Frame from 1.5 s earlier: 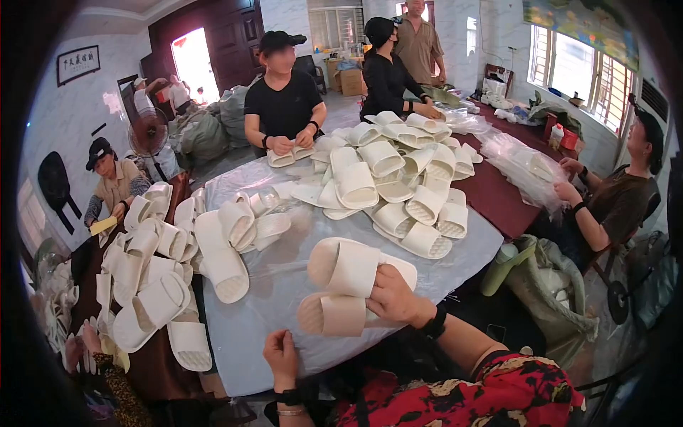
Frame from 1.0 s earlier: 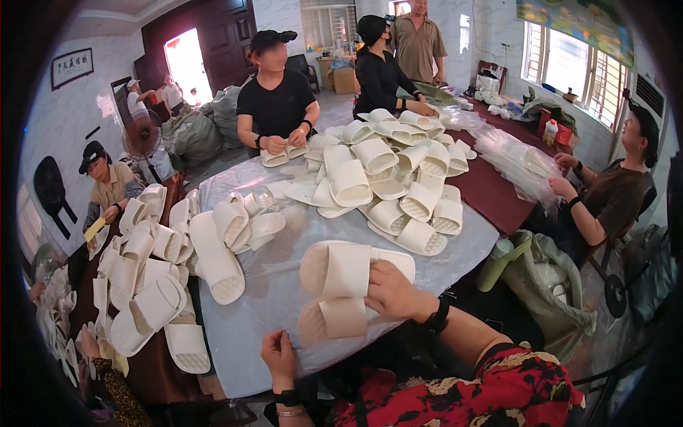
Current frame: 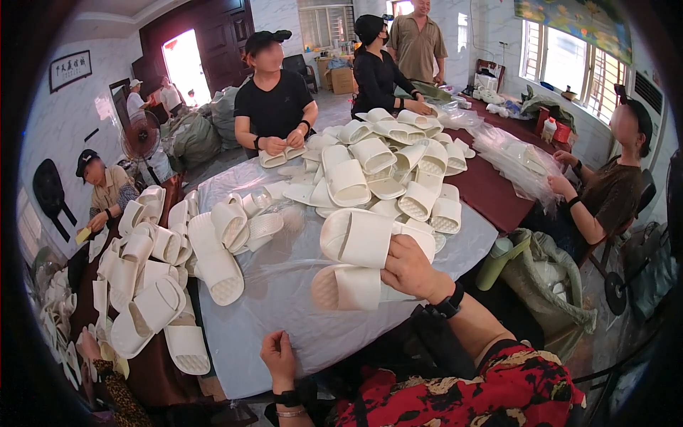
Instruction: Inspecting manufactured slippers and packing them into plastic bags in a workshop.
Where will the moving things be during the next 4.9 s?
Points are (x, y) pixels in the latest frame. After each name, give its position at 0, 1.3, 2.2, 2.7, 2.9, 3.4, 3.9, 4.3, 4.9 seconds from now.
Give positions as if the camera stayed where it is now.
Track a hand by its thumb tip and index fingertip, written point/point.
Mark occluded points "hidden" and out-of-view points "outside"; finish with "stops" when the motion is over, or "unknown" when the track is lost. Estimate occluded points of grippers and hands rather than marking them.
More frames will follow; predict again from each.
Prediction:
pair of white slippers: (366, 258) (493, 227) (484, 199) stops
white slide slipper: (216, 258) (216, 258) (216, 258) (216, 258) (216, 258) (216, 258) (213, 260) (266, 291) (317, 299)
left hand: (284, 335)/(284, 335) (280, 337)/(280, 339) (280, 340)/(279, 340) (278, 334)/(272, 331) (228, 309)/(211, 302) (227, 314)/(212, 301) (219, 299)/(220, 298) (275, 331)/(270, 318) (320, 336)/(318, 324)
right hand: (383, 273)/(375, 259) (498, 231)/(500, 222) (435, 249)/(438, 245) (389, 298)/(390, 287) (392, 297)/(392, 287) (395, 296)/(394, 285) (392, 298)/(391, 289) (397, 295)/(397, 286) (401, 293)/(400, 283)

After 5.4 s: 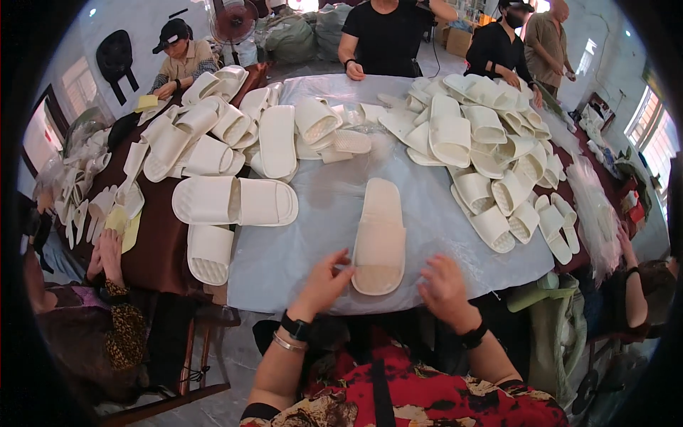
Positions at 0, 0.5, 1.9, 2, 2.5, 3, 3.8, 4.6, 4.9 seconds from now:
white slide slipper: (380, 237) (380, 237) (380, 237) (380, 237) (380, 237) (380, 237) (356, 245) (354, 232) (353, 225)
white slide slipper: (277, 141) (276, 136) (260, 214) (274, 243) (333, 242) (341, 243) (333, 298) (357, 278) (382, 268)
left hand: (353, 268)/(351, 256) (305, 180)/(292, 156) (196, 157)/(203, 158) (244, 162)/(247, 165) (353, 222)/(348, 202) (370, 244)/(368, 222) (358, 265)/(346, 256) (356, 255)/(351, 245) (365, 247)/(358, 239)
right hand: (423, 285)/(426, 271) (409, 292)/(410, 278) (408, 290)/(410, 278) (409, 290)/(410, 278) (408, 289)/(411, 277) (406, 289)/(409, 281) (363, 330)/(361, 309) (397, 299)/(393, 279) (436, 255)/(440, 248)

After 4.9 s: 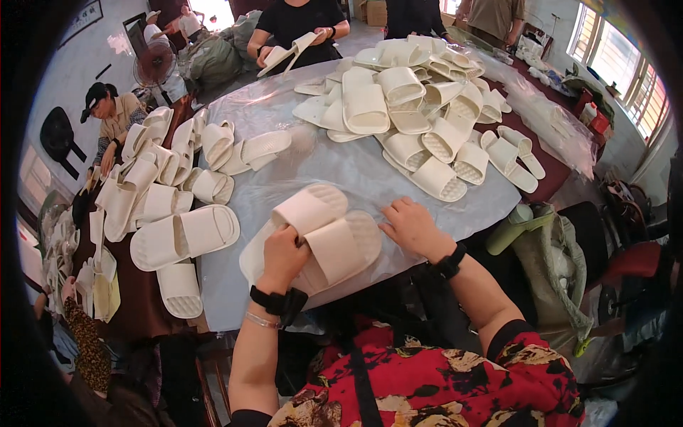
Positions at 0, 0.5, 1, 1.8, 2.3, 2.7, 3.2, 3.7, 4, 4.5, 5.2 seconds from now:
white slide slipper: (293, 224) (283, 236) (280, 244) stops
left hand: (311, 241)/(303, 236) (308, 235)/(297, 237) (336, 227)/(341, 231) (203, 257)/(214, 253) (324, 249)/(332, 248) (333, 263)/(333, 257) unknown
right hand: (385, 227)/(387, 219) (382, 186)/(385, 187) (365, 218)/(370, 217) (394, 199)/(391, 193) (372, 237)/(366, 224) (392, 243)/(384, 240) (371, 274)/(363, 265) (386, 274)/(386, 263) (387, 280)/(383, 267) (373, 284)/(367, 273) (336, 243)/(334, 236)

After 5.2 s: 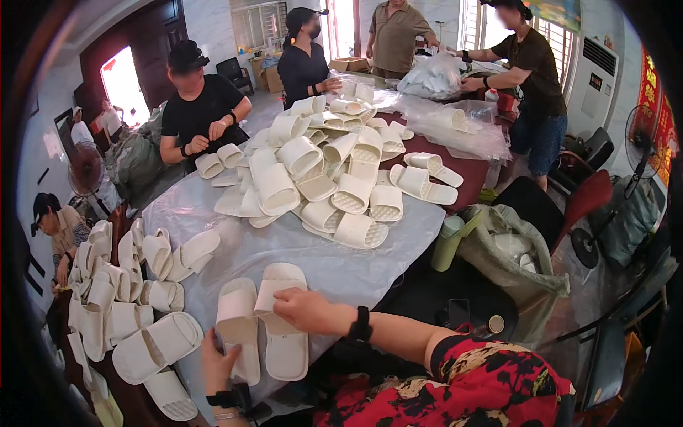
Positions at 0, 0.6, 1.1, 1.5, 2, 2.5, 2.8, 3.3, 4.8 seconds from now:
white slide slipper: (239, 329) (262, 339) (274, 341) (276, 339) (279, 338) (267, 341) (286, 338) (292, 342) (274, 340)
left hand: (237, 350)/(211, 330) (253, 326)/(228, 299) (249, 325)/(231, 321) (242, 329)/(247, 327) (245, 340)/(247, 332) (235, 343)/(233, 340) (238, 341)/(233, 343) (245, 305)/(243, 306) (225, 321)/(225, 325)
right hand: (288, 316)/(283, 310) (291, 333)/(294, 331) (282, 339)/(283, 336) (273, 336)/(279, 334) (291, 357)/(281, 352) (282, 373)/(278, 369) (285, 320)/(276, 311) (316, 308)/(312, 303) (309, 360)/(309, 354)

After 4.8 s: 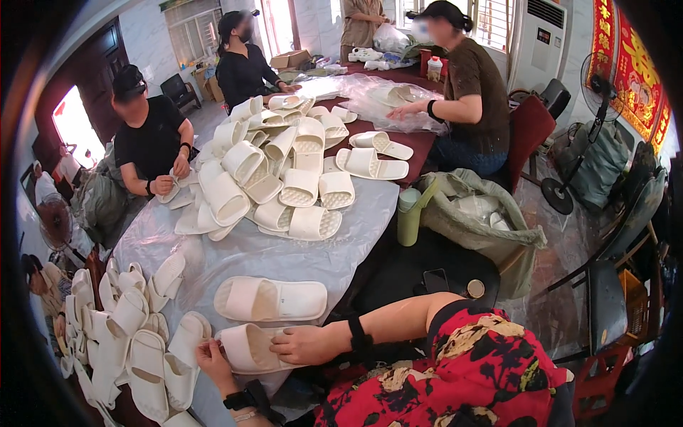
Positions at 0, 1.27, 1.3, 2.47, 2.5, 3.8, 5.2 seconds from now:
white slide slipper: (259, 348) (273, 335) (272, 336) (274, 332) (275, 332) (271, 333) (262, 343)
left hand: (209, 339)/(211, 344) (232, 334)/(237, 339) (233, 334)/(238, 339) (235, 329)/(240, 333) (235, 329)/(240, 333) (227, 334)/(232, 337) (223, 365)/(225, 368)
right hand: (295, 361)/(293, 355) (267, 341)/(255, 334) (267, 341)/(255, 334) (296, 290)/(296, 289) (296, 291)/(297, 290) (322, 324)/(316, 323) (276, 339)/(273, 331)

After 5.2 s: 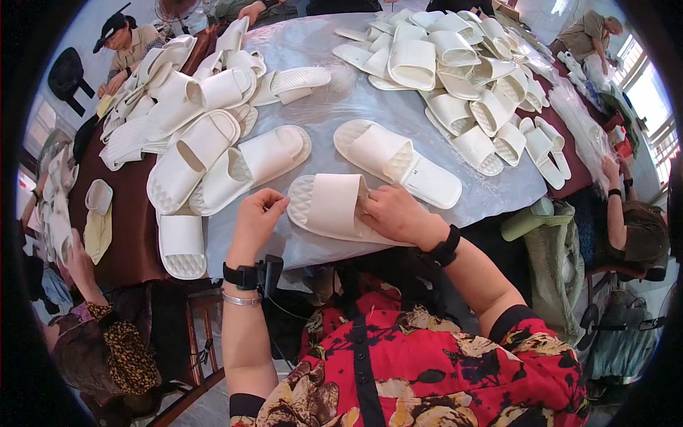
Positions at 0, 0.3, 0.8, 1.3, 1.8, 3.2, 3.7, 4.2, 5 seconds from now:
white slide slipper: (347, 209) (351, 209) (365, 211) (365, 211) (365, 211) (365, 211) (362, 210) stops
left hand: (286, 200)/(284, 204) (295, 183)/(294, 187) (319, 171)/(317, 172) (302, 177)/(302, 180) (334, 189)/(333, 195) (326, 187)/(321, 181) (322, 191)/(321, 190) (324, 189)/(333, 188) (319, 190)/(314, 183)
right hand: (364, 216)/(367, 207) (356, 244)/(360, 223) (328, 268)/(333, 249) (362, 225)/(370, 221) (477, 174)/(477, 168) (406, 207)/(410, 206) (410, 218)/(410, 218) (361, 212)/(359, 207) (403, 171)/(407, 168)

